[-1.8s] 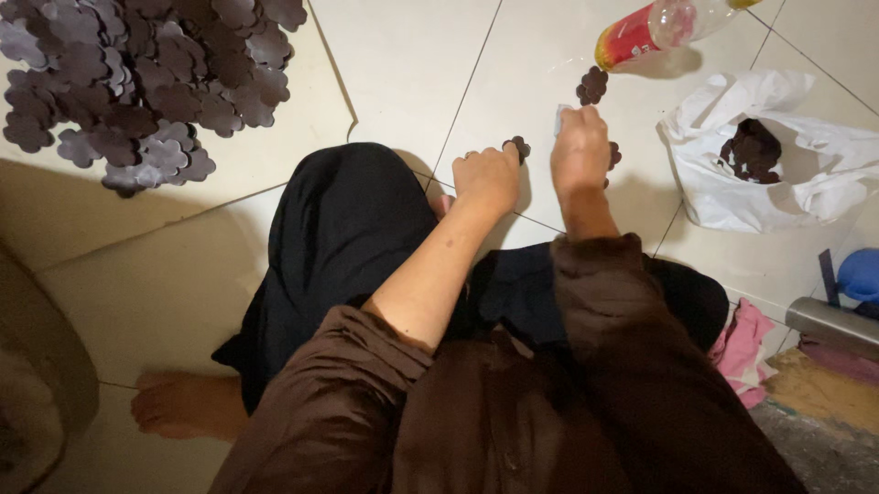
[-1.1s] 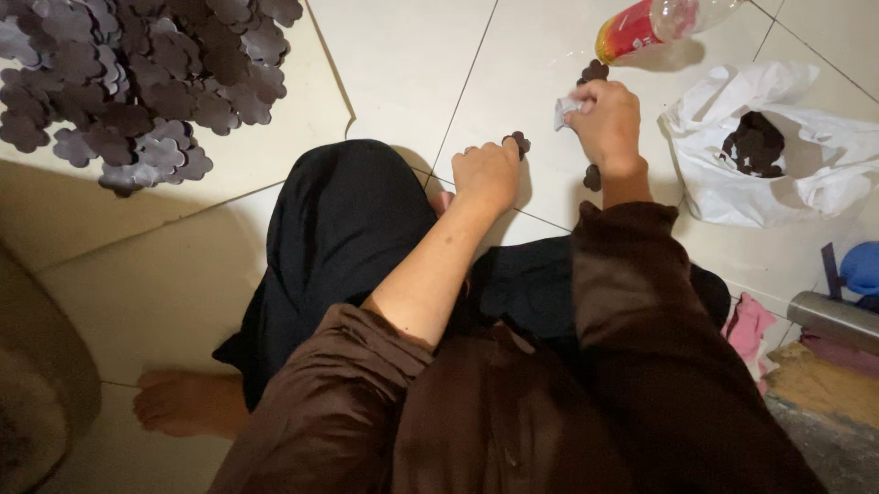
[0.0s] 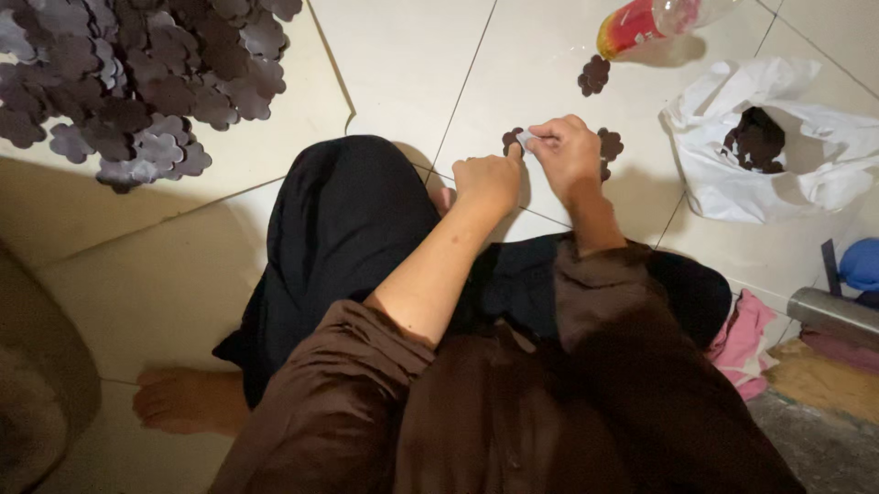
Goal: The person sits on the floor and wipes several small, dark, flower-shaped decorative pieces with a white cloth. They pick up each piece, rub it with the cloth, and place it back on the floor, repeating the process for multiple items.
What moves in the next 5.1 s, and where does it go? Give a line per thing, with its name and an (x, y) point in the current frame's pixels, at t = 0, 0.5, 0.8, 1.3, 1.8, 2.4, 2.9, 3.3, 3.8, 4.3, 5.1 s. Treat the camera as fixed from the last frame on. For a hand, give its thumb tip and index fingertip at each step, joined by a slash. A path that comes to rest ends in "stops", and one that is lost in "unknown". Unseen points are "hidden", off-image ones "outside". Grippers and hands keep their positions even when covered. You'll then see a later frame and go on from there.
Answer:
small white cloth: (526, 139) (524, 138) (534, 142) (522, 148) (529, 163) (549, 99) (523, 132) (533, 136) (530, 144) (524, 133) (535, 148)
right hand: (516, 128)/(520, 113) (514, 116)/(522, 120) (527, 120)/(535, 123) (522, 133)/(516, 121) (521, 149)/(521, 141) (549, 74)/(546, 76) (515, 127)/(519, 123) (522, 124)/(525, 119) (526, 130)/(527, 129) (520, 126)/(523, 123) (527, 134)/(530, 134)

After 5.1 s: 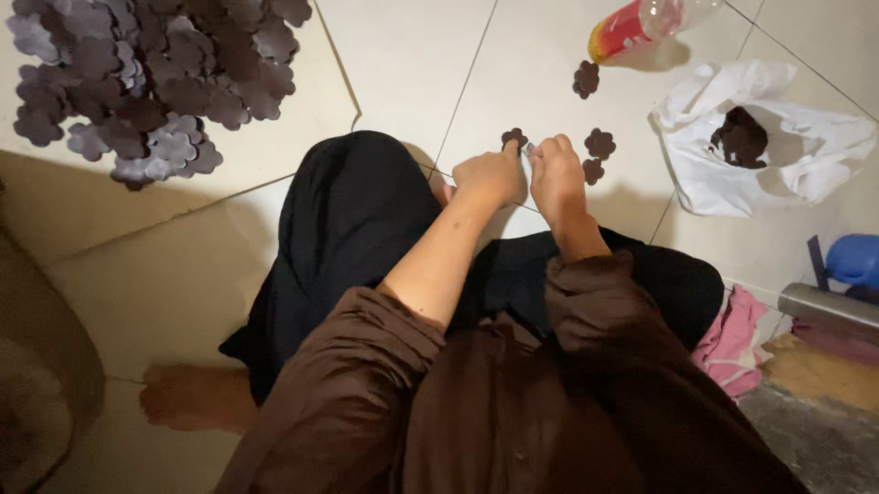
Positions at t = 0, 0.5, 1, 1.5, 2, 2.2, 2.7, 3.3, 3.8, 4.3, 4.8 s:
small white cloth: (530, 151) (518, 152) (518, 130) (509, 169) (572, 164) (574, 141) (537, 119) (536, 126) stops
dark flower-shaped piece: (514, 140) (514, 140) (514, 140) (513, 141) hidden hidden hidden (502, 157) (520, 134) (524, 132) (507, 127)
left hand: (509, 182)/(510, 150) (508, 168)/(511, 149) (512, 109)/(512, 96) (510, 126)/(509, 104) (507, 130)/(509, 116) (504, 139)/(510, 124) (485, 163)/(490, 137) (480, 165)/(485, 124) (489, 143)/(498, 128) (483, 158)/(488, 131) (460, 163)/(468, 126)
right hand: (522, 137)/(526, 137) (510, 151)/(510, 142) (515, 133)/(505, 122) (507, 167)/(501, 162) (576, 135)/(578, 143) (583, 118)/(581, 127) (527, 121)/(539, 95) (529, 127)/(544, 128) (530, 128)/(542, 137) (538, 135)/(546, 143) (561, 123)/(550, 133)

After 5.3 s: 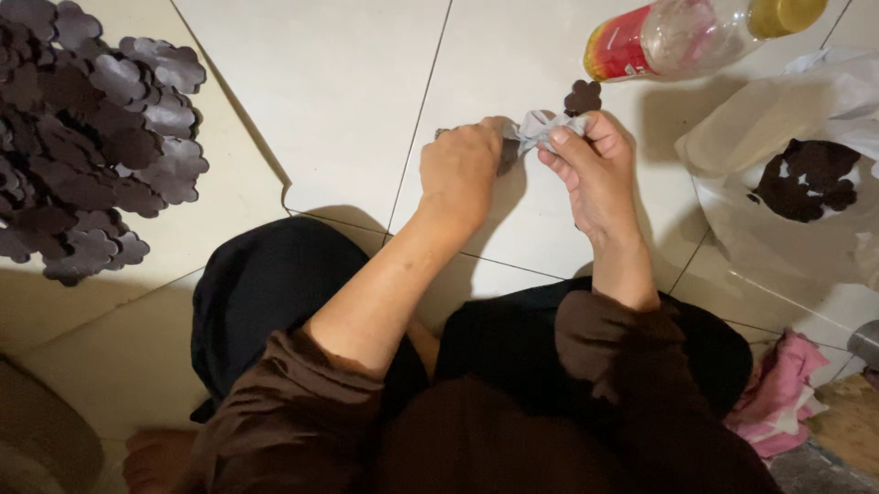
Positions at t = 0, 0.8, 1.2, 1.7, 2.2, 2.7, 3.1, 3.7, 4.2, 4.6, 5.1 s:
small white cloth: (544, 129) (562, 125) (554, 121) (566, 118) (574, 129) (576, 132) (568, 134) (572, 133) (562, 128) (562, 118) (578, 120)
dark flower-shaped piece: (508, 151) (542, 146) (533, 141) (549, 133) (550, 145) (559, 162) (546, 157) (542, 148) (542, 139) (542, 139) (543, 125)
left hand: (475, 158)/(482, 139) (543, 145)/(559, 115) (526, 149)/(545, 97) (544, 143)/(543, 101) (538, 151)/(550, 98) (546, 167)/(565, 115) (540, 149)/(561, 103) (531, 153)/(557, 99) (536, 145)/(547, 93) (531, 147)/(553, 93) (530, 135)/(539, 83)
right hand: (558, 132)/(569, 135) (556, 140)/(560, 101) (545, 143)/(543, 111) (560, 131)/(561, 120) (567, 126)/(565, 139) (569, 125)/(565, 141) (553, 131)/(561, 144) (559, 129)/(568, 142) (597, 120)/(573, 110) (557, 134)/(559, 141) (615, 114)/(594, 103)

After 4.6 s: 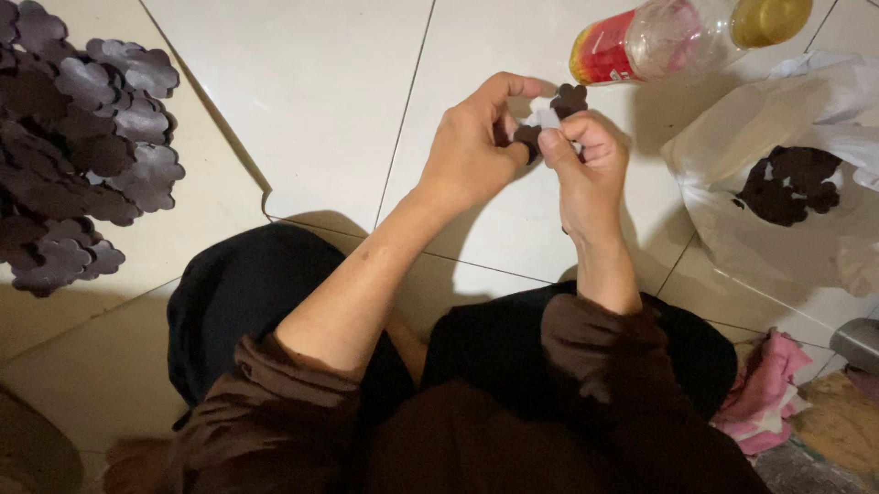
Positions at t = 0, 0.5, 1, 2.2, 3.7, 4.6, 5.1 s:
small white cloth: (549, 119) (565, 121) (545, 140) (544, 148) (552, 133) (545, 141) (555, 130)
left hand: (519, 149)/(540, 95) (517, 137)/(526, 84) (526, 155)/(541, 96) (526, 157)/(538, 93) (526, 143)/(532, 82) (525, 147)/(543, 87) (541, 150)/(560, 89)
right hand: (544, 135)/(547, 142) (602, 115)/(582, 104) (544, 126)/(548, 145) (552, 122)/(542, 139) (560, 127)/(543, 121) (563, 115)/(552, 132) (568, 109)/(562, 129)

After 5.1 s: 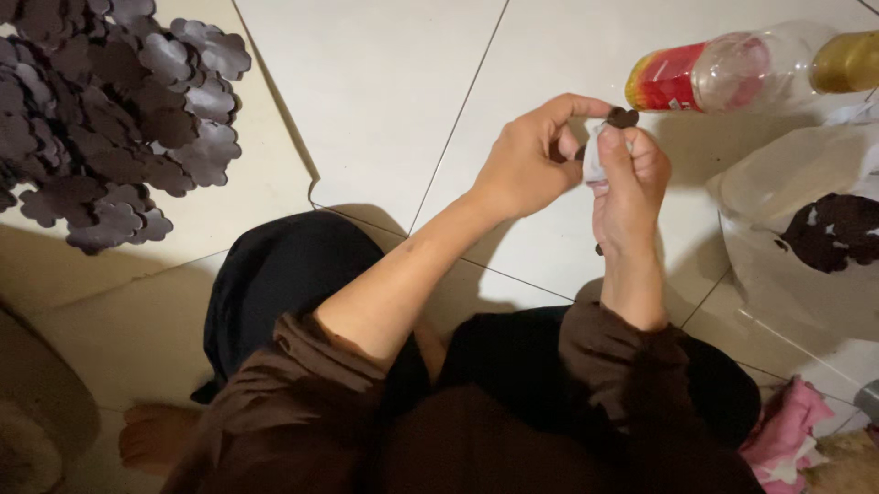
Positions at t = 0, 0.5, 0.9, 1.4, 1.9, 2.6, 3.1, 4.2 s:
small white cloth: (595, 151) (597, 154) (593, 151) (610, 167) (610, 172) (608, 164) (607, 158) (618, 151)
dark flower-shaped piece: (582, 154) (578, 146) (575, 139) (596, 145) (578, 161) (584, 148) (548, 128) (499, 99)
dark flower-shaped piece: (622, 118) (622, 118) (622, 118) (622, 118) (622, 118) (622, 118) (622, 118) (570, 156)
left hand: (579, 169)/(606, 111) (569, 160)/(598, 112) (567, 151)/(590, 101) (587, 155)/(608, 124) (578, 180)/(568, 167) (574, 158)/(561, 155) (543, 135)/(533, 125) (529, 168)/(565, 147)
right hand: (611, 132)/(603, 150) (602, 135)/(597, 136) (596, 136)/(591, 130) (617, 155)/(606, 147) (596, 161)/(606, 178) (593, 152)/(588, 152) (629, 141)/(613, 140) (619, 148)/(634, 127)

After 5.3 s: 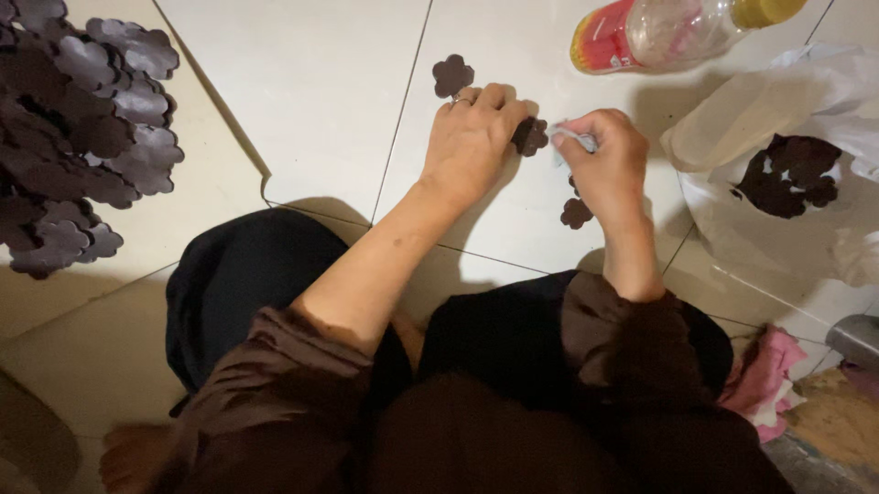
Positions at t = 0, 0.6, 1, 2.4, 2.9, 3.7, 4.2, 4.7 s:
small white cloth: (571, 139) (549, 141) (561, 132) (557, 135) (549, 138) (550, 144) (555, 128) (668, 103)
left hand: (513, 129)/(531, 108) (497, 177)/(523, 139) (485, 190)/(528, 141) (489, 199)/(526, 145) (490, 202)/(523, 145) stops
right hand: (559, 133)/(572, 125) (544, 137)/(553, 134) (549, 131)/(560, 126) (550, 131)/(556, 124) (540, 138)/(548, 134) (545, 139)/(558, 137) (549, 127)/(563, 127) (643, 101)/(659, 77)

